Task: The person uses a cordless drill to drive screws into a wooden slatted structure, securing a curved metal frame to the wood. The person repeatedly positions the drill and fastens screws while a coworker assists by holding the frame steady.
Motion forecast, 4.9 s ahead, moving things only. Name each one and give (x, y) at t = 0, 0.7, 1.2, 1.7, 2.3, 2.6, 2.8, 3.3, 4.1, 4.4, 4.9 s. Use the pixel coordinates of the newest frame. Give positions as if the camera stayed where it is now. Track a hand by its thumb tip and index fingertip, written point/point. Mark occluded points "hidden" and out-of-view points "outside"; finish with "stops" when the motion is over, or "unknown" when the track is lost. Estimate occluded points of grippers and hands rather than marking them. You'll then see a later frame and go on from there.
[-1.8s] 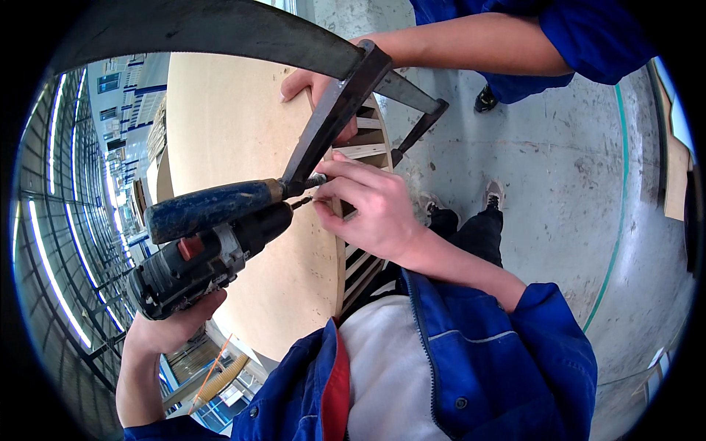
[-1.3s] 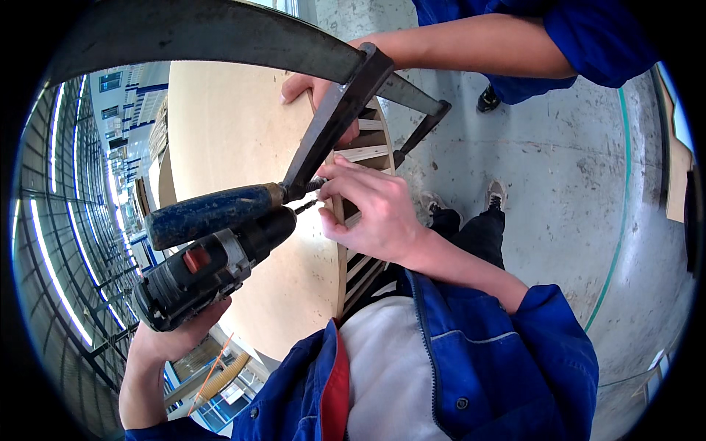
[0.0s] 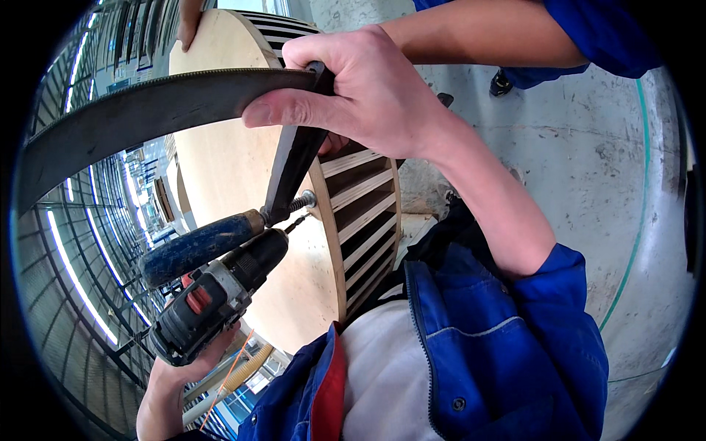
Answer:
black and red cordless drill: (213, 298) (213, 301) (217, 308) (215, 315) (217, 320) stops
large metal F-clamp with blue handle: (314, 83) (316, 82) (309, 85) (305, 94) (299, 103) (300, 104) (300, 107) (296, 108) (291, 120) stops
left hand: (230, 323)/(231, 311) (225, 339)/(217, 314) (232, 341)/(223, 314) (260, 344)/(269, 328) (263, 351)/(262, 351) (270, 355)/(264, 351) (268, 352)/(263, 349) (274, 355)/(267, 352) (271, 357)/(267, 357) (272, 358)/(267, 359) (273, 357)/(270, 363)
right hand: (254, 128)/(302, 105) (253, 128)/(303, 104) (253, 128)/(298, 101) (254, 133)/(298, 107) (243, 148)/(293, 113) (241, 148)/(300, 115) (243, 145)/(301, 115) (244, 148)/(295, 111) (244, 153)/(291, 120) (242, 152)/(289, 118) (243, 152)/(286, 122)

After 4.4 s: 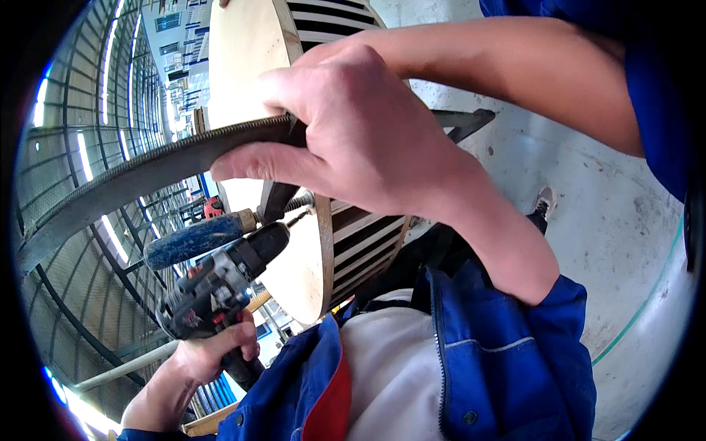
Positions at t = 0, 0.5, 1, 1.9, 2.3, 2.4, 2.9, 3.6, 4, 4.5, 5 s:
black and red cordless drill: (215, 289) (215, 289) (216, 289) (223, 283) (252, 288) (263, 271) (266, 260) hidden hidden hidden (261, 265)
large metal F-clamp with blue handle: (291, 131) (289, 135) (288, 137) (299, 116) (327, 101) (323, 105) (298, 151) (305, 179) (294, 163) (331, 106) (340, 85)
left hand: (252, 328)/(250, 326) (252, 328)/(250, 331) (253, 325)/(252, 325) (262, 322)/(267, 306) (272, 310)/(263, 292) (279, 291)/(269, 278) (291, 274)/(263, 244) (320, 231)/(296, 205) (305, 237)/(283, 208) (129, 222)/(165, 224) (135, 192)/(158, 208)
right hand: (230, 179)/(290, 131) (231, 180)/(286, 136) (236, 178)/(292, 138) (233, 170)/(302, 133) (263, 131)/(301, 116) (259, 131)/(305, 114) (222, 124)/(274, 126) (290, 192)/(330, 128) (234, 147)/(309, 117) (238, 106)/(280, 95) (280, 79)/(323, 95)

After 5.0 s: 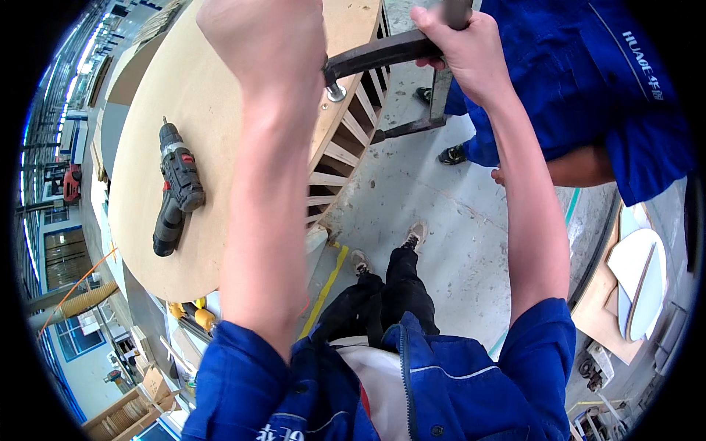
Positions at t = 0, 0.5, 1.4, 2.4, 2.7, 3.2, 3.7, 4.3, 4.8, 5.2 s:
large metal F-clamp with blue handle: (441, 40) (444, 40) (447, 41) (450, 40) (452, 41) (445, 39) (443, 36) (423, 44) (431, 53) (430, 64)
left hand: outside outside outside outside/(308, 18) outside/(310, 5) (258, 21)/outside (267, 20)/outside (272, 26)/outside (237, 18)/(202, 2) (152, 22)/outside
right hand: (411, 9)/(418, 36) (412, 7)/(420, 35) (408, 12)/(423, 42) (406, 45)/(406, 46) (407, 38)/(411, 47) (407, 37)/(406, 49) (403, 18)/(406, 42) (399, 17)/(409, 46) (416, 21)/(422, 47) (439, 38)/(414, 40)

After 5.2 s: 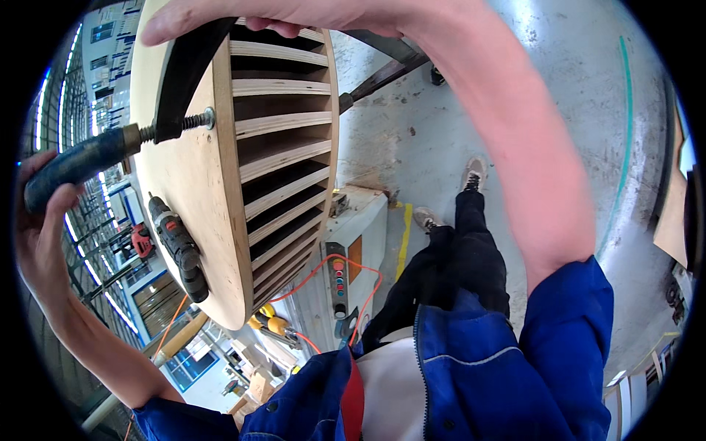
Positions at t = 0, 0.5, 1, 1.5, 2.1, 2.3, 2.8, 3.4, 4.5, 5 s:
large metal F-clamp with blue handle: (210, 31) (160, 61) (263, 89) (443, 204) (496, 181) (514, 170) (498, 242) (529, 234) (547, 168) (441, 283)
left hand: (60, 189)/(51, 160) (51, 216)/(40, 186) (125, 244)/(124, 193) (260, 279)/(221, 262) (275, 271)/(218, 249) (265, 273)/(214, 249) (186, 311)/(184, 264) (184, 311)/(182, 272) (189, 296)/(189, 269) (303, 308)/(297, 304)
right hand: (127, 38)/(179, 26) (116, 76)/(163, 58) (160, 75)/(208, 64) (428, 189)/(405, 139) (549, 181)/(466, 136) (572, 168)/(484, 130) (533, 289)/(465, 192) (529, 238)/(493, 179) (555, 158)/(510, 127) (425, 306)/(395, 228)

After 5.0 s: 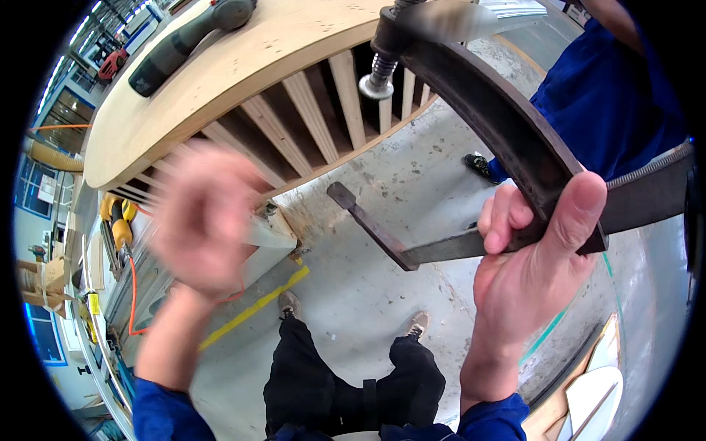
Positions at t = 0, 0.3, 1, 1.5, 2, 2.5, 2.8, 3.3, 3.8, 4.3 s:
large metal F-clamp with blue handle: (568, 218) (520, 210) (572, 188) (555, 153) (552, 136) (561, 128) (547, 105) (533, 121) (532, 113) (534, 119)
left hand: (249, 187)/(254, 173) (363, 205)/(355, 205) (374, 174)/(379, 183) (370, 163)/(374, 174) (373, 162)/(378, 172) (378, 155)/(384, 167) (378, 157)/(382, 168) (381, 154)/(381, 162) (384, 149)/(376, 147) (382, 153)/(377, 156)
right hand: (601, 190)/(532, 165) (548, 150)/(491, 174) (506, 86)/(446, 128) (439, 7)/(417, 94) outside/(394, 63) outside/(435, 53) (504, 5)/(428, 19) (495, 3)/(444, 5) (468, 8)/(439, 64) (495, 22)/(469, 81)

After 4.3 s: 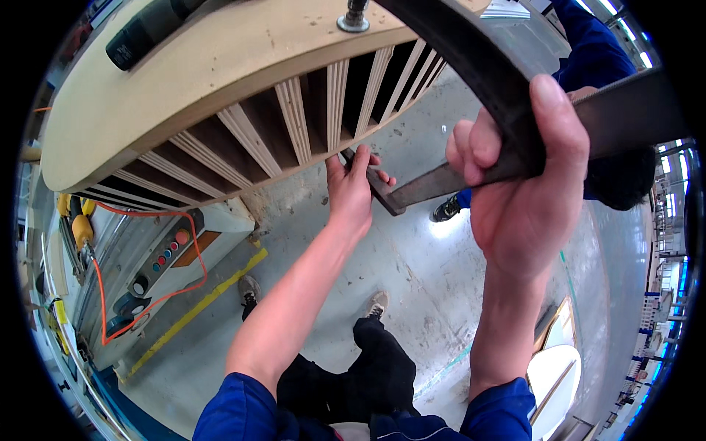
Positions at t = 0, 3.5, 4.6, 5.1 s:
large metal F-clamp with blue handle: (529, 141) (581, 96) (568, 105) (592, 101)
right hand: (551, 84)/(508, 120) (538, 50)/(504, 83) (559, 59)/(505, 27) (558, 58)/(501, 22)

